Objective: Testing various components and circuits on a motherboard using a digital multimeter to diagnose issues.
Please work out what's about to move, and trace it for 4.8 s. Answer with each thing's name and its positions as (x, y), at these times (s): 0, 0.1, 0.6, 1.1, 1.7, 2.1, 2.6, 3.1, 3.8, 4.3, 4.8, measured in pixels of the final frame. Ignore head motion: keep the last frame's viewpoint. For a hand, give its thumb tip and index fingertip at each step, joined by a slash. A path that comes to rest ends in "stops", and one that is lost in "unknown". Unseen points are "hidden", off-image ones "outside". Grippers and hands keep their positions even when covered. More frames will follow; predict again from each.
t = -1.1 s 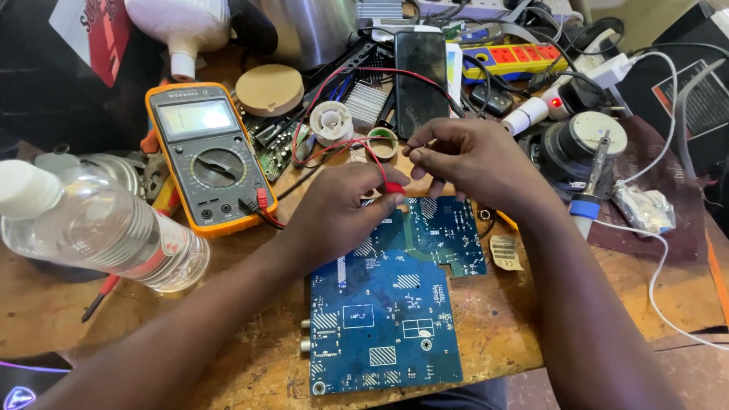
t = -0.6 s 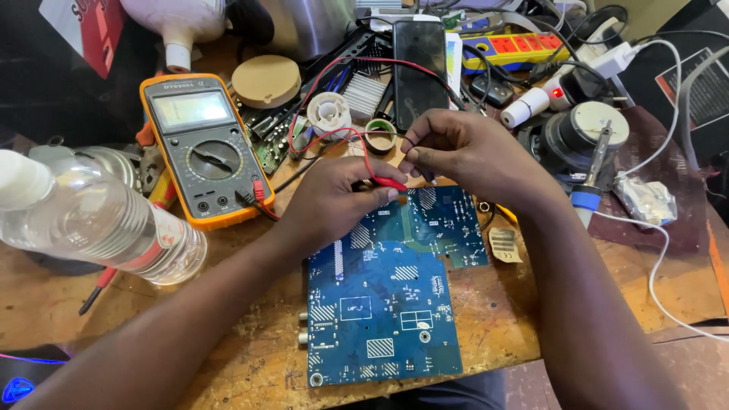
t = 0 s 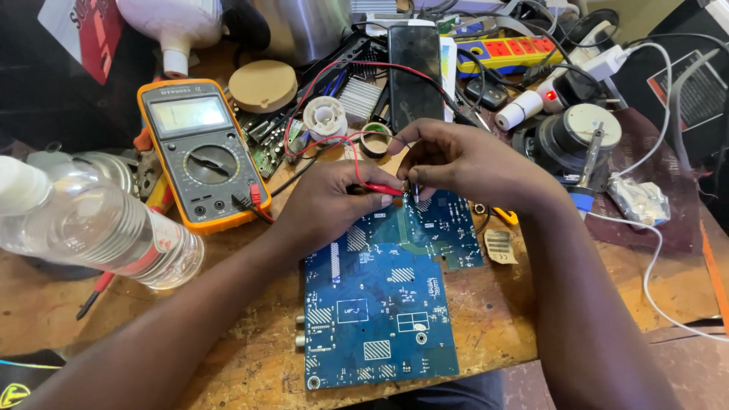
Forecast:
left hand: (397, 197)/(407, 182) (394, 197)/(405, 182) (392, 197)/(400, 182) (391, 196)/(400, 182) (390, 194)/(400, 182) (389, 192)/(400, 181) (392, 195)/(400, 183) (391, 197)/(398, 186) (393, 209)/(400, 199) stops
right hand: (411, 175)/(387, 155) (412, 183)/(389, 164) (419, 187)/(409, 172) (414, 188)/(412, 177) (413, 185)/(415, 176) (416, 183)/(415, 176) (415, 186)/(417, 180) (413, 187)/(413, 177) (415, 174)/(415, 171) (415, 176)/(416, 174) (415, 176)/(419, 178)

